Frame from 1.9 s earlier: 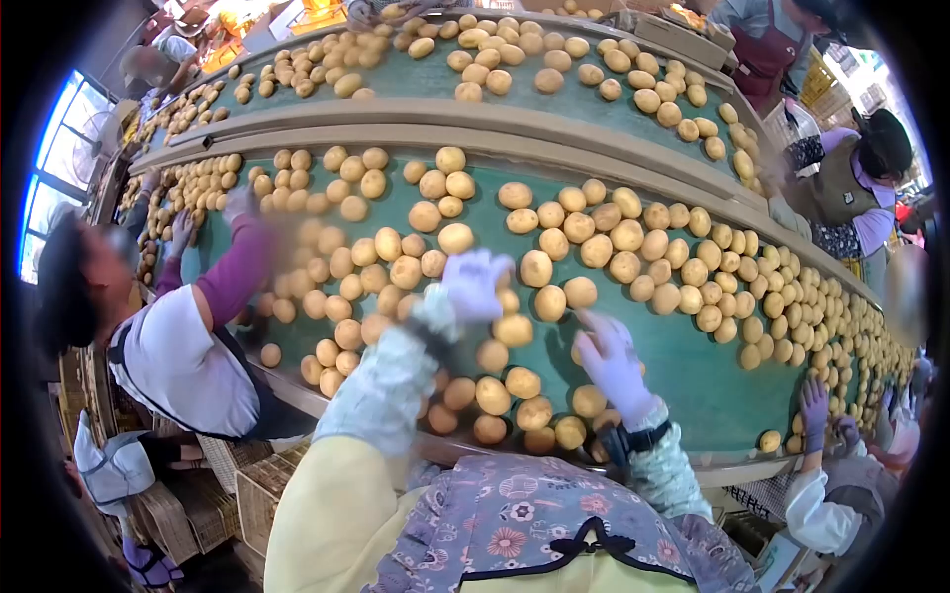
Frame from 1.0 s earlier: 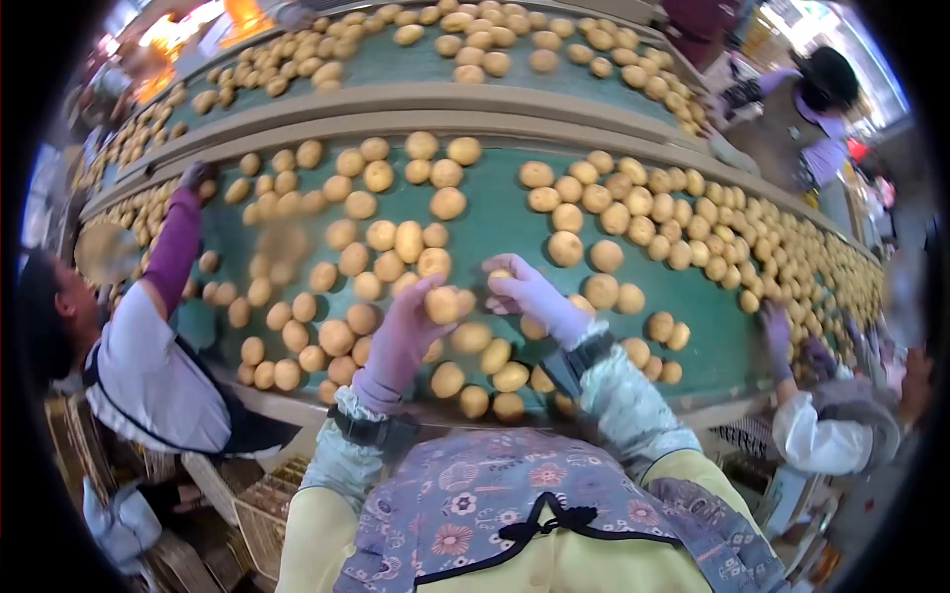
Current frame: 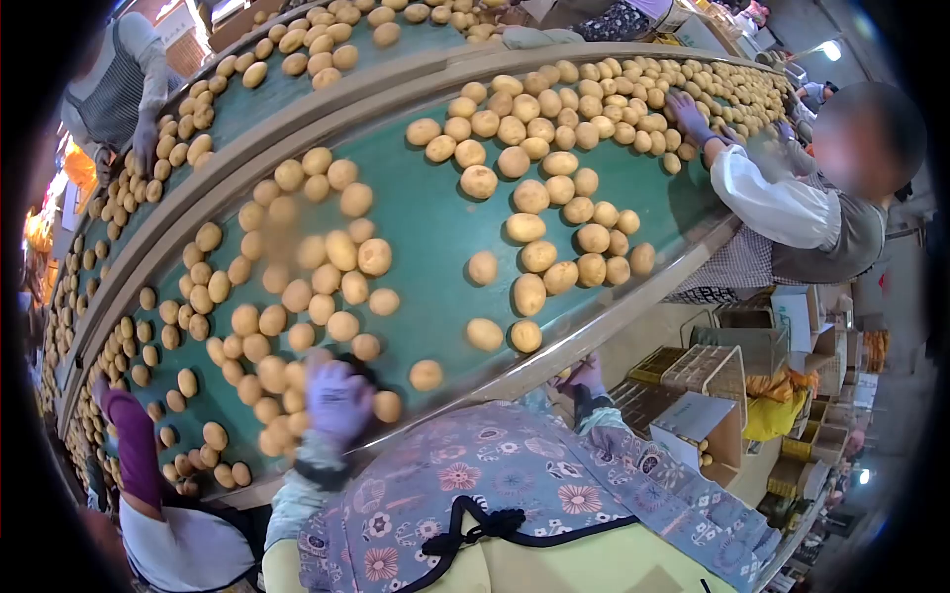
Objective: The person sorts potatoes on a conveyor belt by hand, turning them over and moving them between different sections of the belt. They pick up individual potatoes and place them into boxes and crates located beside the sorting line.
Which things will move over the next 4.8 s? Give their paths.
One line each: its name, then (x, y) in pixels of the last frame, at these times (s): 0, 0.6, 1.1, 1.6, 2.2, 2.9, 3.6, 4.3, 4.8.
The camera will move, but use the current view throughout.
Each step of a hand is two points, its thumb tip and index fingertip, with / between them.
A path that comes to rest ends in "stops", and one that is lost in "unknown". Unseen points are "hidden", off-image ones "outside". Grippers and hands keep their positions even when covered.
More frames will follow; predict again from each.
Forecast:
left hand: (363, 386)/(355, 386) (360, 386)/(349, 352) (302, 455)/(291, 425) (211, 462)/(204, 451) (206, 460)/(199, 446) (145, 417)/(130, 400) (177, 505)/(152, 479) (120, 462)/(109, 453) (137, 487)/(127, 474)
right hand: (588, 339)/(560, 335) (525, 359)/(517, 362) (442, 254)/(451, 226) (199, 412)/(188, 371) (198, 381)/(189, 354) (170, 441)/(151, 411) (152, 462)/(130, 434) (196, 498)/(180, 455) (119, 453)/(119, 448)

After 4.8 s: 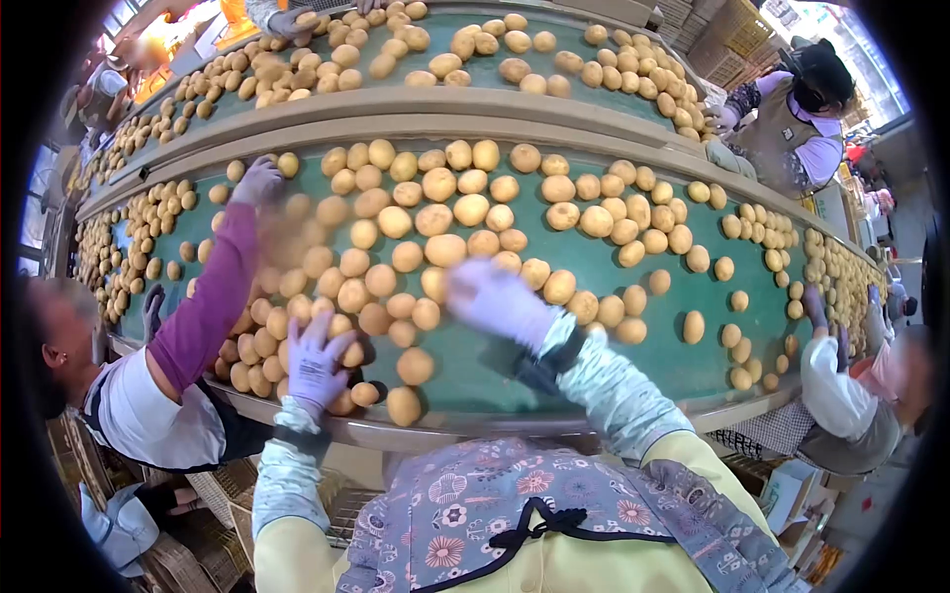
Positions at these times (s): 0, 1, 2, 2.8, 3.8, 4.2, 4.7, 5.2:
left hand: (347, 360)/(349, 330) (362, 369)/(363, 331) (211, 319)/(201, 294) (174, 309)/(170, 287) (179, 350)/(176, 341) (120, 295)/(117, 290) (152, 343)/(152, 329) (116, 292)/(115, 282)
right hand: (462, 297)/(460, 287) (488, 382)/(491, 336) (545, 369)/(574, 357) (282, 217)/(301, 195) (173, 286)/(185, 256) (158, 255)/(159, 243) (156, 255)/(156, 238) (147, 280)/(144, 267)

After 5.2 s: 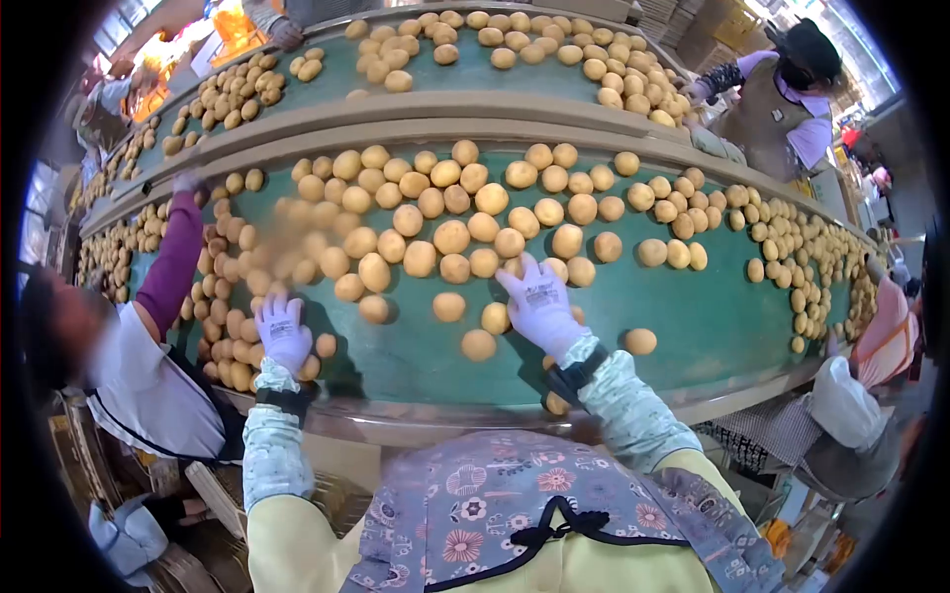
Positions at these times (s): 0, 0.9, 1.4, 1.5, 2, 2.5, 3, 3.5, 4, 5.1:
yellow potato: hidden hidden hidden hidden hidden hidden (241, 314) (201, 298) hidden hidden
left hand: (308, 318)/(310, 297) (411, 404)/(421, 371) (320, 394)/(319, 380) (290, 382)/(288, 369) (212, 298)/(208, 286) (209, 329)/(202, 313) (225, 363)/(224, 340) (183, 347)/(178, 322) (194, 361)/(195, 353) (141, 326)/(141, 323)
right hand: (512, 291)/(503, 268) (586, 421)/(579, 414) (506, 327)/(535, 303) (406, 307)/(424, 273) (256, 278)/(253, 265) (292, 302)/(304, 283) (246, 315)/(248, 296) (205, 282)/(199, 281) (345, 421)/(332, 416) (137, 296)/(155, 274)

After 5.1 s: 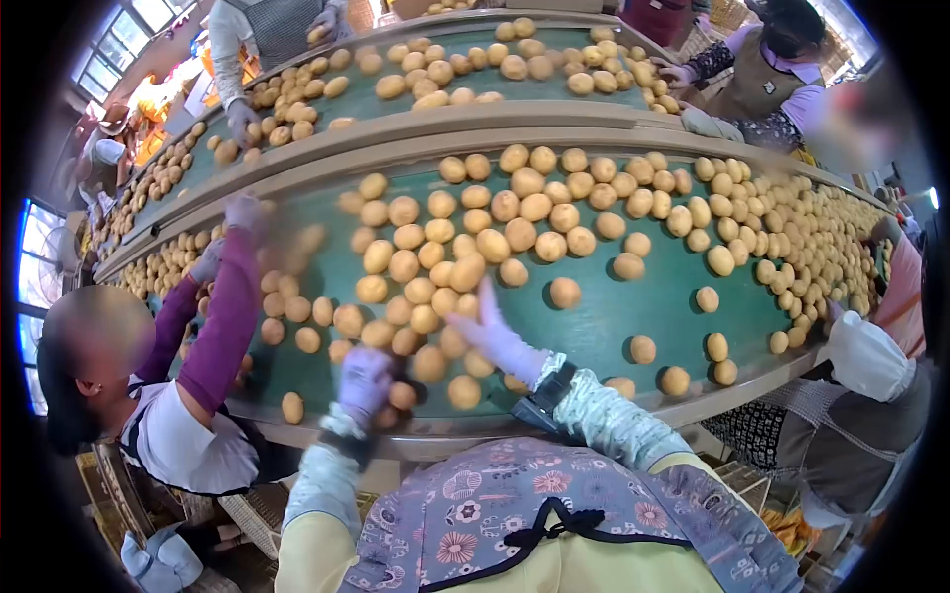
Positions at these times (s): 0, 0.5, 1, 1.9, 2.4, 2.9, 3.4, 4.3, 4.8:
yellow potato: hidden hidden hidden hidden hidden hidden (176, 317) (310, 515) hidden
left hand: (385, 371)/(389, 365) (438, 406)/(440, 378) (324, 411)/(322, 391) (246, 354)/(231, 326) (195, 360)/(192, 356) (222, 250)/(224, 233) (176, 331)/(175, 293) (223, 399)/(228, 387) (171, 370)/(174, 354)
right hand: (452, 313)/(479, 271) (450, 292)/(461, 249) (404, 238)/(420, 216) (436, 313)/(467, 289) (214, 370)/(221, 347) (238, 357)/(245, 337) (214, 351)/(240, 326) (324, 519)/(319, 508) (286, 480)/(299, 483)

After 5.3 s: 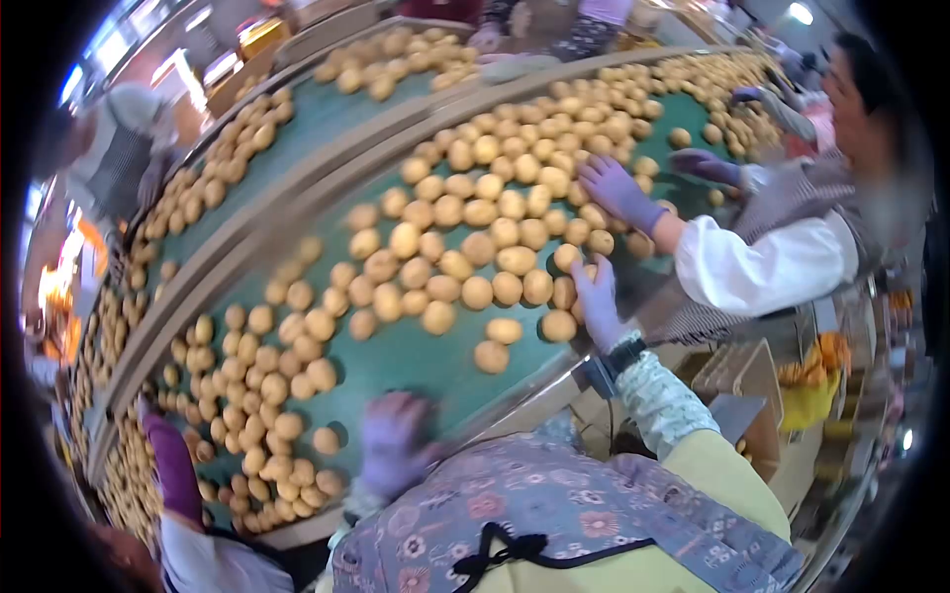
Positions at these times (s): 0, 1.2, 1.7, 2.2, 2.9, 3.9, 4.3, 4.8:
yellow potato: hidden (307, 290) (298, 477) (455, 515) hidden hidden hidden hidden
left hand: (436, 441)/(425, 399) (318, 423)/(303, 405) (227, 502)/(208, 493) (318, 501)/(315, 480) (211, 524)/(196, 508) (157, 455)/(149, 444) (167, 517)/(157, 509) (157, 518)/(144, 507)
right hand: (570, 261)/(592, 244) (313, 335)/(289, 319) (283, 460)/(284, 467) (452, 495)/(445, 496) (350, 432)/(381, 407) (194, 503)/(172, 472) (200, 458)/(193, 440) (177, 527)/(160, 502)

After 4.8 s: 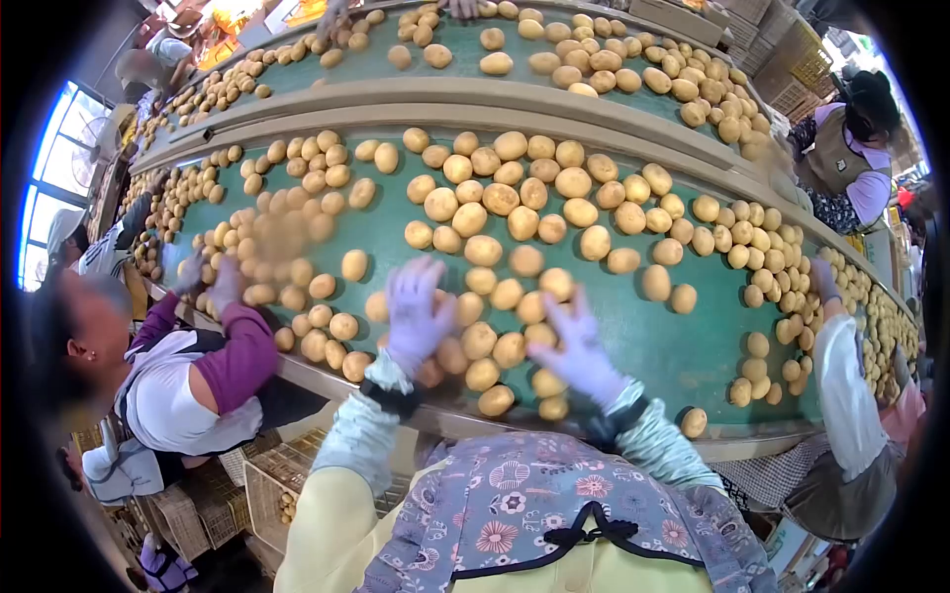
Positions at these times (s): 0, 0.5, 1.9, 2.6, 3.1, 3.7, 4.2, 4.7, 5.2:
brownish potato: hidden hidden hidden hidden hidden hidden (203, 234) (229, 356) hidden
left hand: (453, 296)/(447, 262) (441, 235)/(448, 209) (248, 251)/(241, 247) (248, 303)/(248, 277) (219, 284)/(215, 257) (198, 256)/(191, 240) (205, 242)/(203, 218) (194, 251)/(193, 234) (189, 267)/(188, 264)
right hand: (531, 346)/(546, 292) (562, 234)/(563, 213) (449, 169)/(452, 157) (305, 273)/(342, 263) (261, 245)/(255, 219) (272, 167)/(296, 154) (196, 238)/(210, 220) (231, 343)/(234, 342) (305, 378)/(316, 371)

